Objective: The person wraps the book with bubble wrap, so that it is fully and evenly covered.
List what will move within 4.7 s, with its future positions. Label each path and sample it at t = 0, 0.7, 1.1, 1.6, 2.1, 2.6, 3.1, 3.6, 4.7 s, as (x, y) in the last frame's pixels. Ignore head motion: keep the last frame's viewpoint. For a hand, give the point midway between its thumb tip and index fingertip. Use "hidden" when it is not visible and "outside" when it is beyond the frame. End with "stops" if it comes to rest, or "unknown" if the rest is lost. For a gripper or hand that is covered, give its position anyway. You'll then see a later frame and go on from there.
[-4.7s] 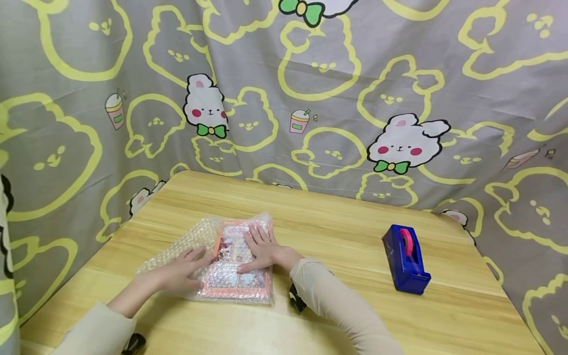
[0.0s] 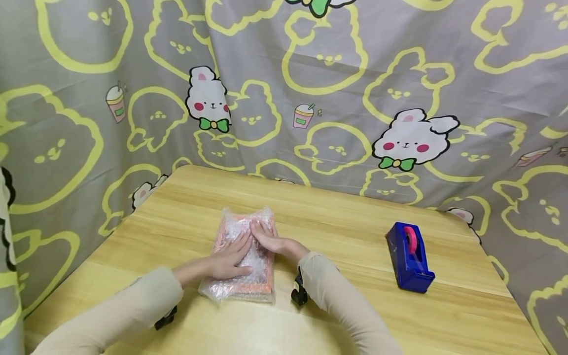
left hand: (251, 254) (246, 266) unknown
right hand: (252, 224) (252, 223) (257, 223) (290, 227) (337, 247) (406, 258) (437, 264) (443, 254) (458, 259)

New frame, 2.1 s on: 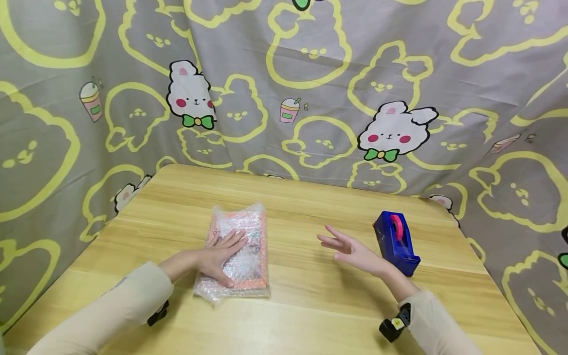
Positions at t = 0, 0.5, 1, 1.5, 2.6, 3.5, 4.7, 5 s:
right hand: (329, 240) (394, 246) (422, 250) (427, 240) (441, 244) (417, 260) stops

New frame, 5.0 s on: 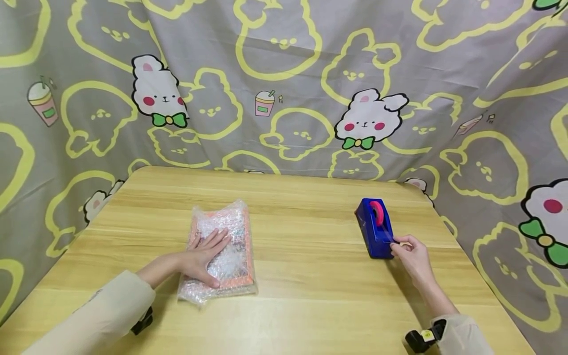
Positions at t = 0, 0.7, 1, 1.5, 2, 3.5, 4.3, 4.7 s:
strip of clear tape: (390, 238) (390, 239) (390, 237) (390, 238) (391, 239) (296, 244) (241, 244) (236, 241)
right hand: (394, 244) (395, 243) (395, 244) (395, 244) (395, 245) (296, 230) (240, 231) (235, 233)

